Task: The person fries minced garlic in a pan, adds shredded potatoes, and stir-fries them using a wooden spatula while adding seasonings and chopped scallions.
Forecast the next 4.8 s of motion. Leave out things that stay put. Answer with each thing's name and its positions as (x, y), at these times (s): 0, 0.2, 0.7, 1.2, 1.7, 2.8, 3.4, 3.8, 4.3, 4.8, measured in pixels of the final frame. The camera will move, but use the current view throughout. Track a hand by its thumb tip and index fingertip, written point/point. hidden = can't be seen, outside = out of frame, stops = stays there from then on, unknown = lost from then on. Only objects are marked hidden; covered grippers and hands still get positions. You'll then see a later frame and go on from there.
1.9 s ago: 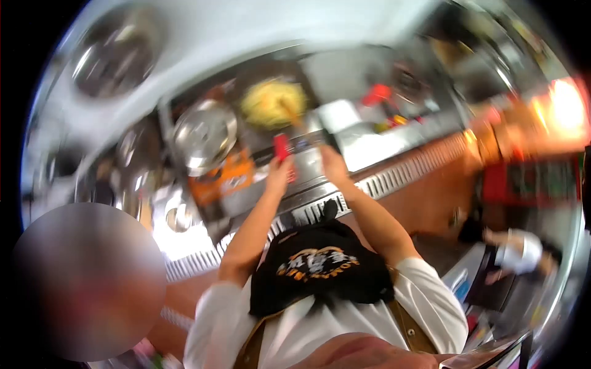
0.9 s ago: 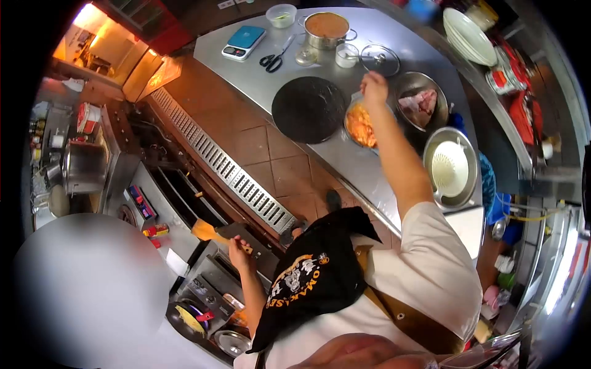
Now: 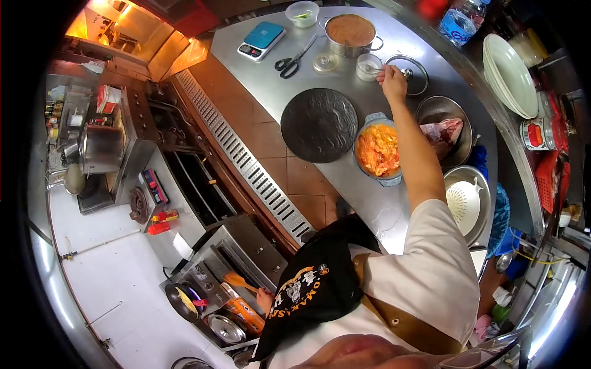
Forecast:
wooden spatula: (242, 283) (236, 278) (233, 272) (233, 272) (234, 270) (244, 341) (267, 357) (267, 358) (274, 361) (271, 362)
long metal spoon: (375, 69) (375, 70) (376, 70) (374, 71) (381, 70) (139, 296) (141, 317) (145, 323) (147, 323) (152, 326)
left hand: (260, 287)/(264, 288) (256, 281)/(260, 282) (253, 279)/(258, 280) (253, 279)/(258, 280) (254, 276)/(259, 278) (254, 335)/(256, 331) (267, 343)/(267, 338) (266, 344)/(265, 339) (272, 346)/(272, 341) (270, 348)/(270, 343)
right hand: (387, 66)/(382, 67) (389, 67)/(383, 68) (394, 69)/(387, 69) (390, 68)/(384, 70) (405, 74)/(398, 72) (130, 281)/(132, 281) (132, 306)/(135, 307) (135, 312)/(138, 314) (135, 314)/(138, 315) (143, 318)/(146, 319)

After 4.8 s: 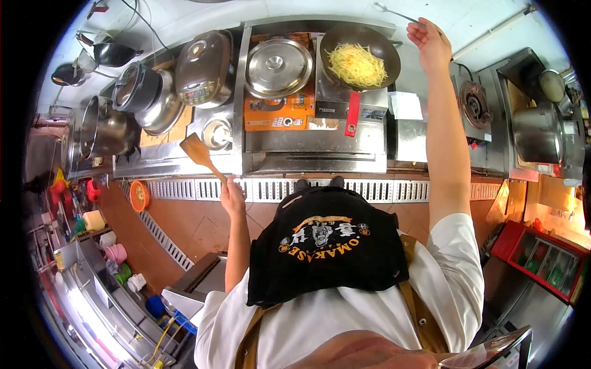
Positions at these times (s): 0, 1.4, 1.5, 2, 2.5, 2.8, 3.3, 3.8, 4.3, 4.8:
wooden spatula: (202, 157) (271, 112) (309, 112) (427, 232) (429, 255) (426, 250) (375, 181) (246, 122) (321, 117) (418, 211)
long metal spoon: (398, 14) (449, 174) (450, 183) outside (372, 360) (372, 363) (464, 305) (431, 80) (410, 298) (379, 362)
left hand: (230, 179)/(236, 177) (279, 150)/(283, 152) (305, 151)/(309, 152) (399, 245)/(397, 244) (400, 264)/(396, 262) (397, 260)/(394, 258) (357, 210)/(356, 210) (256, 153)/(262, 155) (315, 156)/(320, 158) (397, 229)/(393, 227)
right hand: (427, 24)/(417, 21) (435, 140)/(430, 133) (453, 208)/(451, 200) outside (368, 366)/(368, 362) outside/(366, 367) (451, 333)/(455, 324) (453, 100)/(446, 93) (465, 199)/(464, 191) outside/(374, 368)

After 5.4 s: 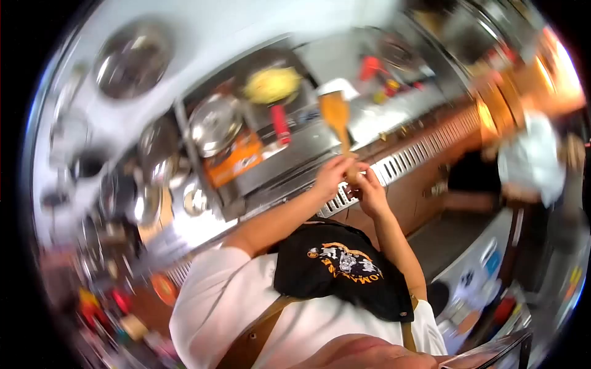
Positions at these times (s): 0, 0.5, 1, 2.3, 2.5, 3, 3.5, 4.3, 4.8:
wooden spatula: (339, 125) (274, 91) (258, 84) (277, 67) (281, 47) (291, 54) (285, 52) (273, 76) (274, 66)
left hand: (347, 159)/(353, 157) (277, 123)/(281, 127) (284, 122)/(288, 126) (279, 117)/(281, 126) (277, 126)/(279, 135) (278, 117)/(281, 124) (281, 107)/(283, 117) (282, 119)/(284, 125) (283, 120)/(286, 127)
right hand: (361, 175)/(357, 169) (294, 87)/(292, 86) (283, 85)/(277, 83) (303, 67)/(302, 66) (312, 58)/(310, 54) (324, 64)/(322, 59) (322, 63)/(319, 59) (291, 73)/(288, 73) (289, 64)/(290, 65)

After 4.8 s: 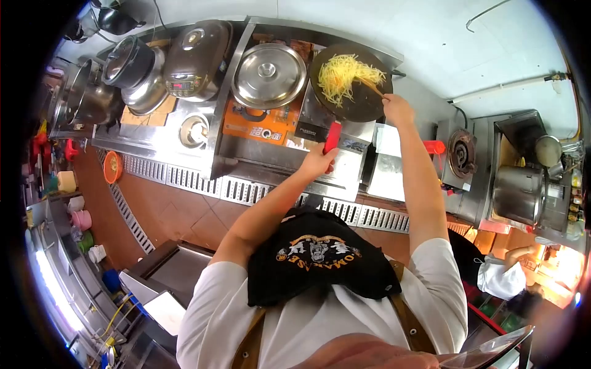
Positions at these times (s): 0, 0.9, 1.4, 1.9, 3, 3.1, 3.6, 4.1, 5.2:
wooden spatula: (371, 86) (353, 111) (342, 104) (347, 101) (383, 77) (361, 70) (362, 99) (416, 105) (434, 162)
black frying pan with red handle: (351, 83) (351, 83) (352, 82) (353, 81) (350, 82) (349, 82) (354, 83) (357, 100) (355, 99)
left hand: (337, 149)/(333, 153) (334, 147)/(331, 151) (333, 152)/(331, 154) (328, 154)/(328, 154) (324, 159)/(325, 155) (324, 159)/(326, 155) (336, 148)/(333, 149) (335, 173)/(329, 177) (333, 162)/(328, 163)
right hand: (386, 99)/(385, 98) (379, 123)/(376, 120) (366, 118)/(365, 116) (376, 119)/(373, 116) (390, 94)/(390, 97) (375, 89)/(376, 92) (383, 122)/(381, 122) (425, 157)/(422, 147) (421, 208)/(417, 201)

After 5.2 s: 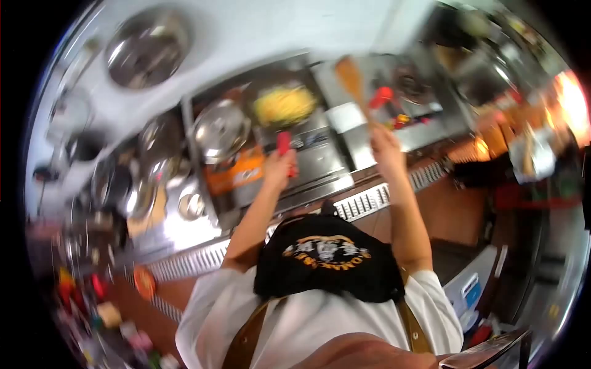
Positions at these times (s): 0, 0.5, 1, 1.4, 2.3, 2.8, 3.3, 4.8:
wooden spatula: (356, 92) (338, 133) (385, 168) (391, 173) (427, 186) (421, 123) (338, 66) (300, 78)
dark sauce bottle with red cap: hidden hidden (484, 166) (484, 166) (419, 120) (410, 143) (343, 105) (323, 35)
left hand: (293, 151)/(291, 155) (298, 147)/(298, 150) (292, 149)/(299, 154) (292, 144)/(297, 144) (414, 141)/(405, 125) (402, 165)/(398, 154) (335, 141)/(323, 128) (255, 92)/(250, 73)
right hand: (377, 131)/(371, 130) (357, 165)/(354, 161) (390, 204)/(388, 197) (403, 203)/(400, 197) (423, 208)/(422, 205) (415, 153)/(419, 152) (348, 107)/(355, 102) (309, 96)/(309, 102)

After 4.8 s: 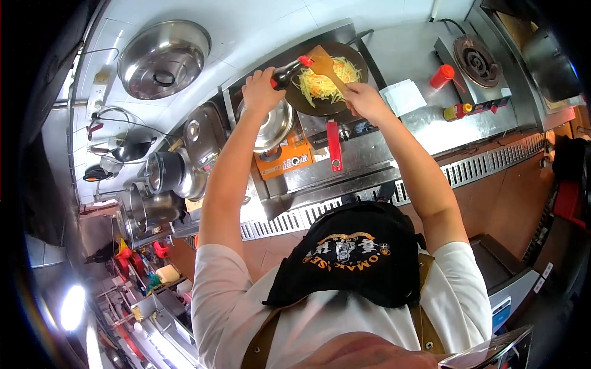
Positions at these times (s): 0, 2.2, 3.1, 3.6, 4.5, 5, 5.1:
wooden spatula: (331, 72) (328, 75) (331, 74) (347, 64) (326, 78) (307, 64) (342, 65)
dark sauce bottle with red cap: (288, 73) (280, 86) (291, 82) (137, 216) (177, 242) (193, 244) (236, 231)
left hand: (283, 91)/(273, 69) (283, 89)/(275, 67) (284, 86)/(277, 64) (282, 129)/(263, 124) (292, 181)/(274, 168) (320, 146)/(300, 124) (345, 146)/(328, 122)
right hand: (345, 94)/(346, 101) (343, 96)/(340, 101) (345, 94)/(343, 98) (373, 86)/(372, 92) (346, 110)/(350, 106) (303, 119)/(315, 108) (335, 113)/(343, 110)

